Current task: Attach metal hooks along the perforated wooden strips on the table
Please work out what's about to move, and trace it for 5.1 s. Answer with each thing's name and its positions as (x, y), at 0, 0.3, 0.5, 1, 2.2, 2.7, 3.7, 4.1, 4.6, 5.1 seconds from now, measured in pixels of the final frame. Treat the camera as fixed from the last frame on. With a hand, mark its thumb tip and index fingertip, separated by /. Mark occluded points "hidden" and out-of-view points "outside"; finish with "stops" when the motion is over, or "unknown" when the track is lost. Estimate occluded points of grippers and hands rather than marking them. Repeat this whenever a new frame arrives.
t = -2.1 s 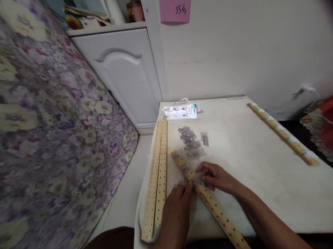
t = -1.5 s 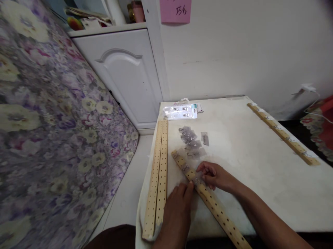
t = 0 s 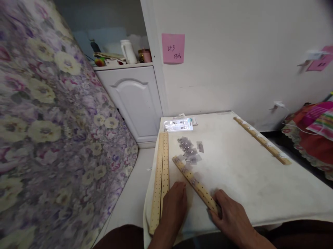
perforated wooden strip: (200, 190) (197, 184) (197, 182) stops
metal hook with clear adhesive pad: (196, 182) (191, 173) (191, 172) stops
metal hook with clear adhesive pad: hidden hidden hidden hidden (196, 157) (198, 157) (199, 180) stops
left hand: (184, 189)/(188, 187) (183, 189)/(187, 187) (183, 189)/(187, 186) (183, 190)/(187, 187) (185, 189)/(189, 190) (186, 188)/(190, 190) (188, 198)/(192, 184) (187, 201)/(192, 185) stops
right hand: (214, 208)/(214, 203) (207, 198)/(209, 195) (205, 195)/(207, 191) (202, 196)/(205, 190) (203, 160)/(201, 158) (201, 159)/(201, 156) (202, 175)/(202, 174) stops

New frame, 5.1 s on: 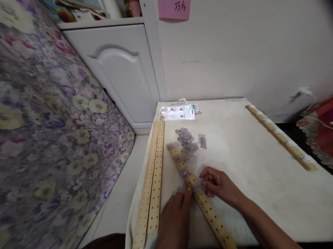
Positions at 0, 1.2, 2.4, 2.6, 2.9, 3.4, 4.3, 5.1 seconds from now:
metal hook with clear adhesive pad: hidden hidden (192, 157) (194, 156) (197, 158) (204, 158) stops
left hand: (182, 211)/(189, 190) (182, 207)/(191, 190) (184, 209)/(190, 196) (184, 208)/(190, 196) (184, 208)/(190, 197) (174, 191)/(178, 183) (176, 163)/(176, 160) (176, 162)/(174, 163)
right hand: (203, 183)/(202, 181) (199, 184)/(201, 183) (197, 161)/(197, 158) (199, 158)/(199, 160) (207, 157)/(207, 159) (212, 159)/(211, 157) stops

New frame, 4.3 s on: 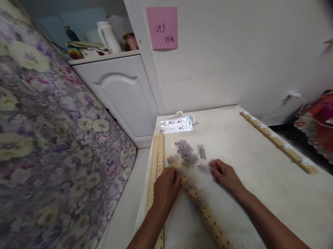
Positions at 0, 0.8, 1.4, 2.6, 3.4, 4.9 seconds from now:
metal hook with clear adhesive pad: (204, 169) (205, 169) (204, 169) (207, 168) (220, 221) (218, 222)
left hand: (178, 176)/(178, 174) (178, 176)/(177, 177) (179, 176)/(177, 174) (177, 173)/(174, 169) (199, 234)/(201, 231) (203, 241)/(211, 226)
right hand: (212, 169)/(211, 169) (213, 169)/(211, 169) (213, 169)/(211, 169) (214, 167)/(212, 166) (225, 220)/(222, 212) (223, 216)/(215, 209)

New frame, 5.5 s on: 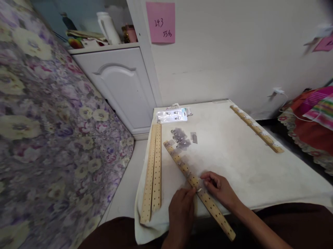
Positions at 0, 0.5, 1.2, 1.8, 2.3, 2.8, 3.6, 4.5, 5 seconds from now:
metal hook with clear adhesive pad: hidden hidden hidden hidden hidden hidden (193, 138) (199, 135) (220, 164)
left hand: (189, 199)/(196, 189) (190, 198)/(196, 190) (193, 192)/(196, 190) (194, 193)/(197, 191) (194, 192)/(197, 192) (192, 192)/(196, 191) (189, 190)/(190, 184) unknown
right hand: (205, 182)/(202, 179) (203, 183)/(201, 180) (203, 183)/(202, 180) (203, 184)/(201, 181) (203, 184)/(201, 181) (203, 183)/(201, 181) (213, 165)/(212, 168) (205, 139)/(204, 139) (225, 163)/(221, 162)

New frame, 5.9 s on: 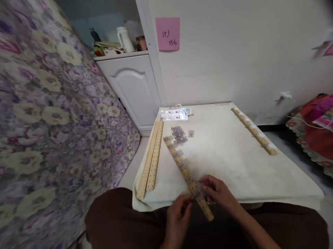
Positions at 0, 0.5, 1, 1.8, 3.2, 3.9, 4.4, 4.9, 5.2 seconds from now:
left hand: (191, 204)/(193, 201) (192, 202)/(194, 196) (191, 205)/(195, 194) (192, 205)/(196, 194) (193, 196)/(196, 197) (192, 194)/(195, 198) (191, 194)/(194, 200) (191, 195)/(194, 199) (190, 197)/(194, 200)
right hand: (203, 188)/(200, 184) (201, 190)/(200, 185) (202, 190)/(201, 185) (201, 191)/(200, 186) (204, 188)/(202, 182) (205, 195)/(201, 202) (200, 196)/(199, 202) stops

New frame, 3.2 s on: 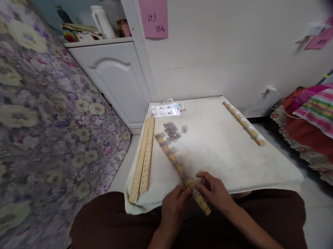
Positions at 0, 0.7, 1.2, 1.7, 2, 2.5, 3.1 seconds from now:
left hand: (189, 195)/(191, 195) (188, 193)/(191, 196) (187, 192)/(190, 198) (187, 194)/(190, 197) (186, 195)/(190, 198) (184, 195)/(189, 193) (182, 195)/(185, 195)
right hand: (199, 185)/(197, 179) (201, 193)/(197, 199) (196, 194)/(195, 199) (195, 193)/(193, 198) (194, 194)/(195, 199) (202, 205)/(202, 211) (204, 210)/(204, 212)

